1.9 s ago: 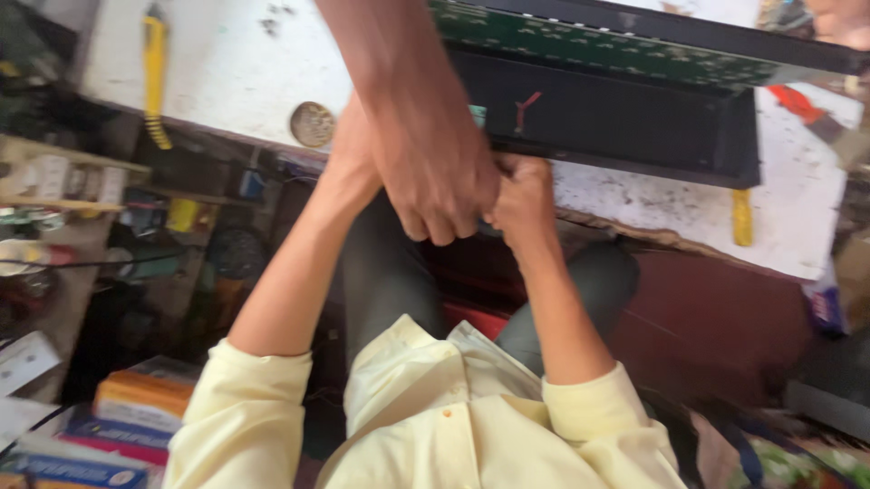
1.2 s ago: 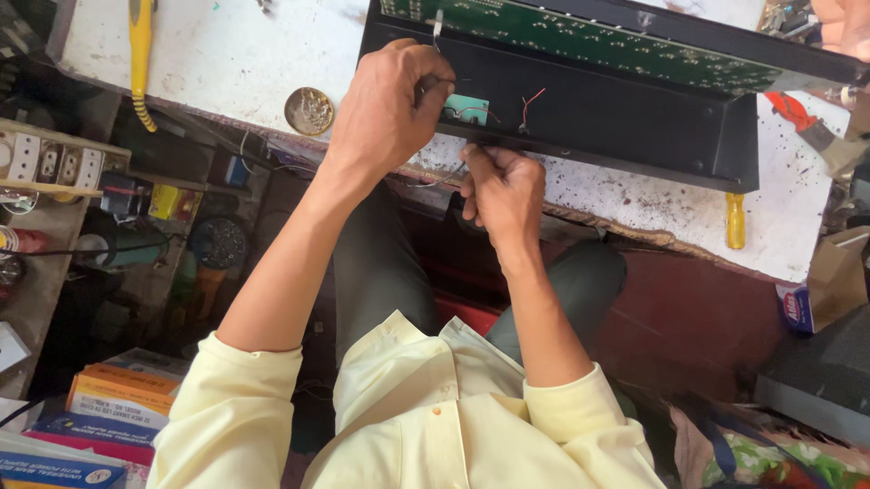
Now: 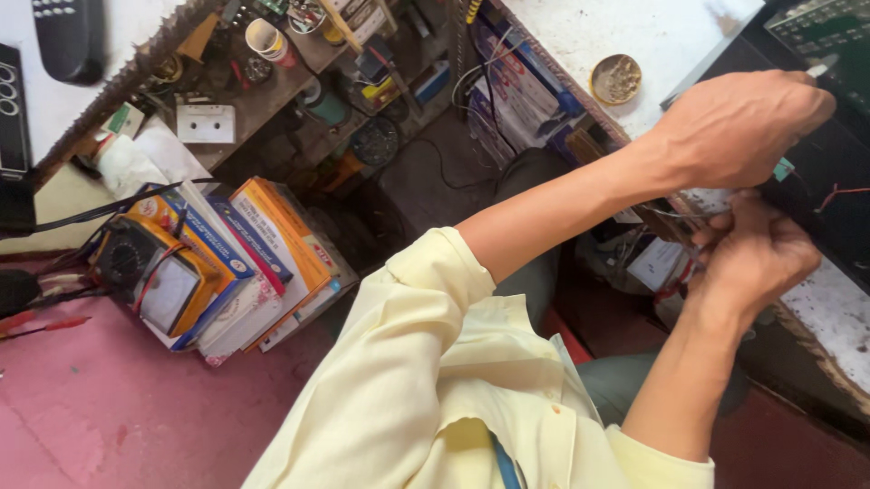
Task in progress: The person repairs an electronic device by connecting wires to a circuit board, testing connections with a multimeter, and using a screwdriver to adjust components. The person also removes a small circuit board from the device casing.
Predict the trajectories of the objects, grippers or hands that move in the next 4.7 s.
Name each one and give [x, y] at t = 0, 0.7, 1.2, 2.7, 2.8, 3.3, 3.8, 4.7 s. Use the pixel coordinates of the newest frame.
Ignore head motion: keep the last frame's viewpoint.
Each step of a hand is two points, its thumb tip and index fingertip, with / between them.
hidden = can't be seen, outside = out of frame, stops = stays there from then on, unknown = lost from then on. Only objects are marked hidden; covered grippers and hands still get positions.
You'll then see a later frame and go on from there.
thin power cable with black barrel plug: hidden [710, 178] [714, 179] [714, 209] [713, 208] [716, 209] [715, 208] [703, 211]
left hand: [777, 131]/[789, 119] [725, 107]/[728, 104] [728, 117]/[735, 106] [375, 63]/[383, 70] [375, 61]/[383, 68] [390, 98]/[404, 107] [378, 86]/[386, 86] [388, 97]/[397, 95]
right hand: [745, 192]/[728, 205] [710, 185]/[694, 189] [704, 174]/[688, 181] [745, 197]/[734, 203] [746, 198]/[734, 202] [754, 199]/[740, 200] [747, 201]/[738, 202] [738, 192]/[728, 201]

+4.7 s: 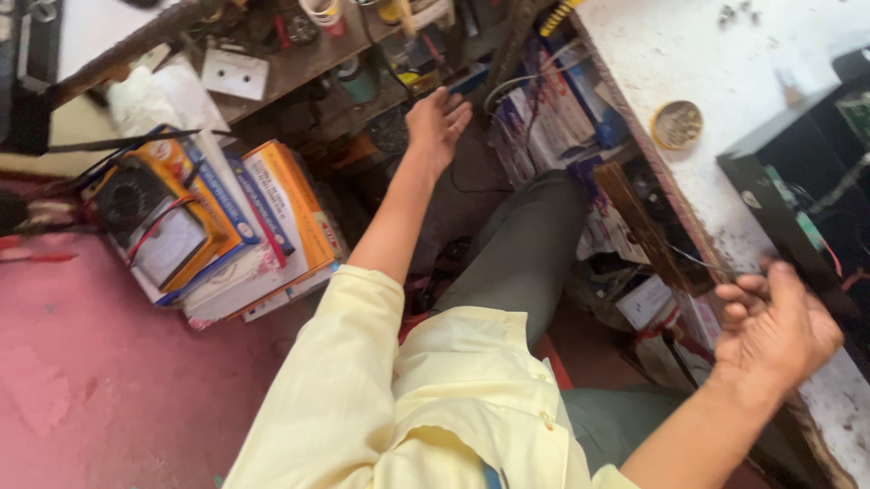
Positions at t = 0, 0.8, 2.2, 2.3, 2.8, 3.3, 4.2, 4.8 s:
thin power cable with black barrel plug: [745, 278] [727, 249] [766, 243] stops
thin black and white connector wires: [843, 188] [843, 188] [843, 188] [829, 188] [777, 188] [792, 194] [793, 188] [801, 191]
left hand: [439, 91]/[447, 91] [422, 89]/[433, 91] [771, 195]/[805, 184] [766, 198]/[798, 196] [742, 183]/[757, 188] [765, 177]/[774, 174] [769, 181]/[773, 185] [775, 181]/[780, 186]
right hand: [777, 267]/[764, 273] [730, 246]/[708, 251] [785, 259]/[766, 265] [860, 270]/[850, 278] [757, 232]/[761, 230] [771, 216]/[773, 214] [776, 202]/[816, 210] [781, 201]/[817, 210]

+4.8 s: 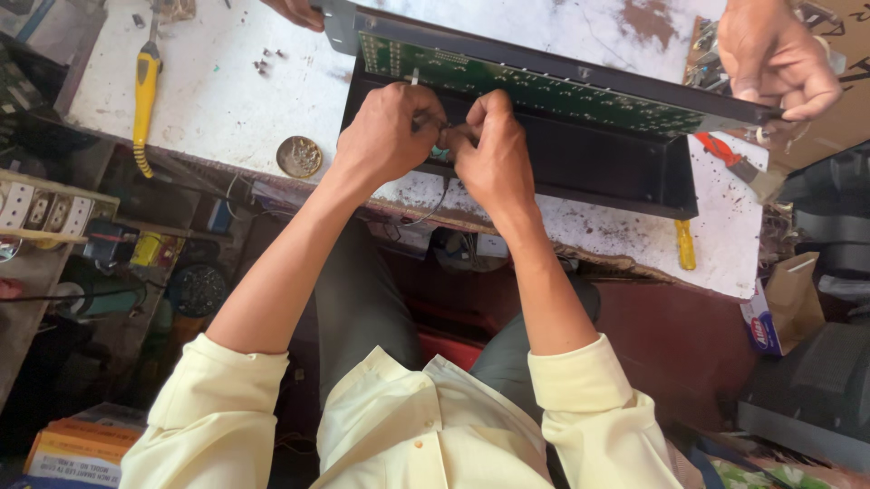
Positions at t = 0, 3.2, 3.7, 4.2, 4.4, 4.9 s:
navy blue zip bag: hidden outside outside [823, 471] stops
right hand: [454, 128]/[477, 119] outside [786, 487]/outside [769, 477]/[786, 482] [595, 292]/[598, 281] [417, 169]/[437, 136]

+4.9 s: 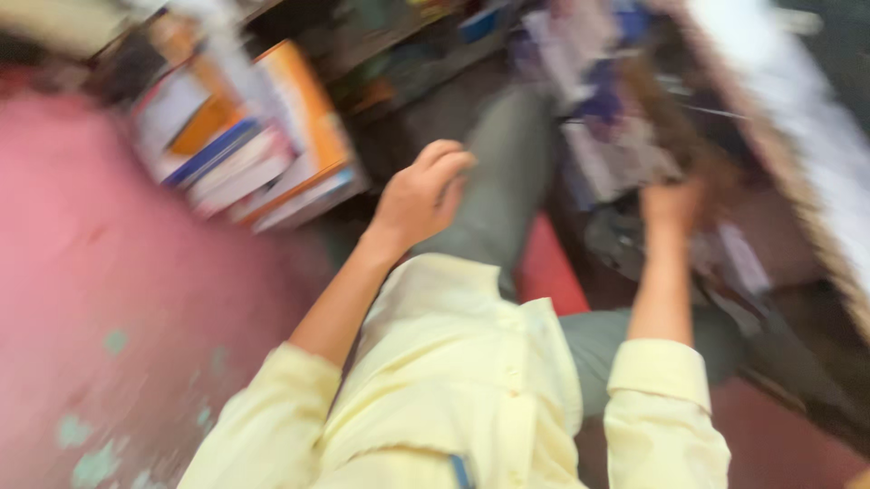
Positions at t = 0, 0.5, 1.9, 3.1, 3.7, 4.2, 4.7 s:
yellow analog multimeter: [166, 102] [185, 130] outside outside outside outside outside
left hand: [453, 182]/[462, 164] [253, 135]/[146, 159] [750, 318]/outside outside outside outside [810, 426]/[836, 420]

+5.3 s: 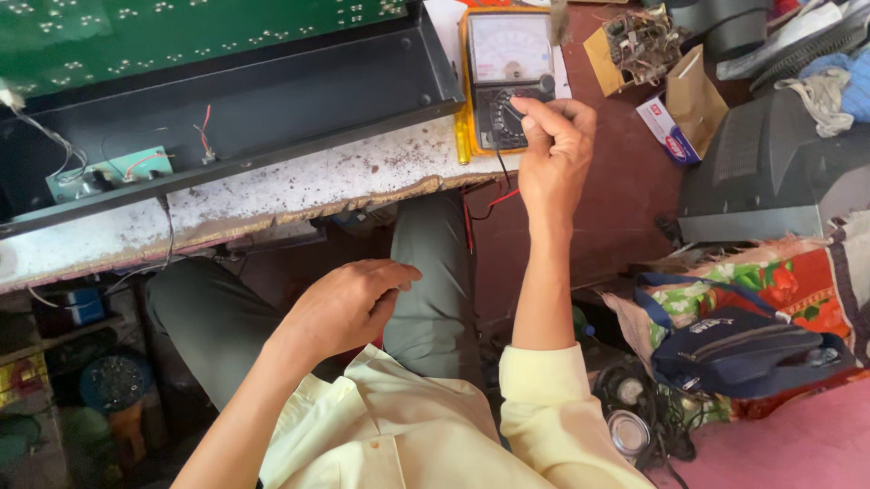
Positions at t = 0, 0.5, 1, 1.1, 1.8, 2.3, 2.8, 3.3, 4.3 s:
red test probe with lead: [469, 228] hidden hidden hidden hidden hidden hidden hidden [544, 197]
black test probe with lead: hidden hidden [547, 274] [548, 290] [623, 288] [609, 245] [465, 240] [421, 246] [369, 237]
thin power cable with black barrel plug: [163, 204] [163, 204] [163, 204] [163, 204] [163, 204] [163, 204] [150, 154] [323, 202] [324, 223]
left hand: [391, 294]/[414, 276] [410, 298]/[432, 277] [542, 258]/[552, 194] [532, 240]/[536, 183] [489, 257]/[493, 238] [219, 143]/[179, 143] [216, 136]/[205, 145] [347, 204]/[352, 204] [357, 215]/[363, 215]
right hand: [526, 118]/[524, 97] [517, 177]/[535, 162] [531, 272]/[533, 269] [532, 290]/[538, 295] [608, 289]/[627, 279] [602, 227]/[590, 231] [442, 247]/[446, 240] [406, 279]/[412, 241] [525, 206]/[548, 188]

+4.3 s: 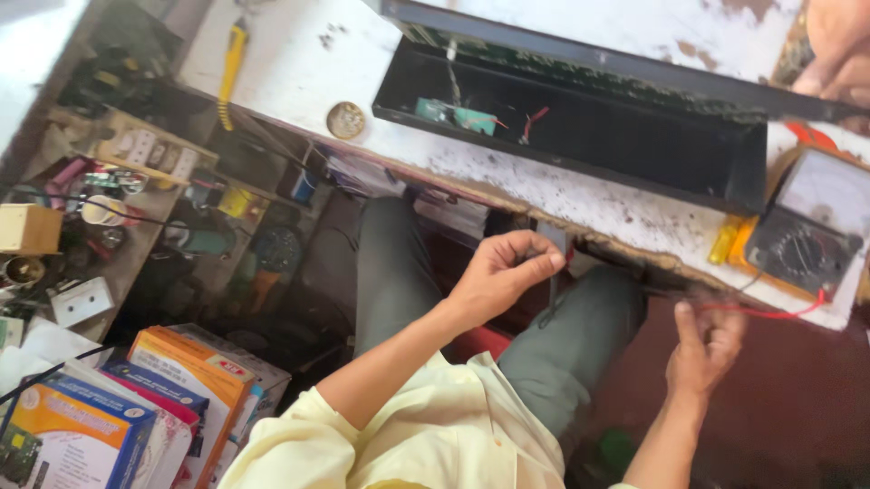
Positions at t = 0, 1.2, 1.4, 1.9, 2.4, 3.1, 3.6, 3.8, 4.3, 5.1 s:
red test probe with lead: [707, 307] [740, 365] [573, 275] [569, 266] [563, 266] [604, 257] [560, 213] [555, 209] [558, 201] [559, 265]
black test probe with lead: [556, 278] [555, 278] [555, 274] [546, 264] [562, 257] [595, 247] [569, 200] [576, 200] [569, 193] [538, 223]
thin power cable with black barrel plug: [560, 257] [549, 241] [548, 242] [537, 247] [523, 255] [497, 194] [476, 165] [480, 165] [482, 169] hidden
left hand: [556, 256]/[558, 258] [544, 245]/[549, 244] [545, 248]/[549, 247] [536, 249]/[540, 247] [522, 257]/[525, 255] [499, 207]/[502, 195] [476, 176]/[474, 168] [477, 176]/[475, 168] [481, 175]/[482, 168] [478, 181]/[498, 148]
right hand: [683, 307]/[715, 300] [706, 396]/[710, 362] [583, 296]/[588, 275] [581, 280]/[583, 262] [575, 281]/[576, 262] [577, 250]/[582, 238] [551, 188]/[558, 179] [545, 187]/[565, 164] [543, 179]/[547, 171] [527, 241]/[520, 221]

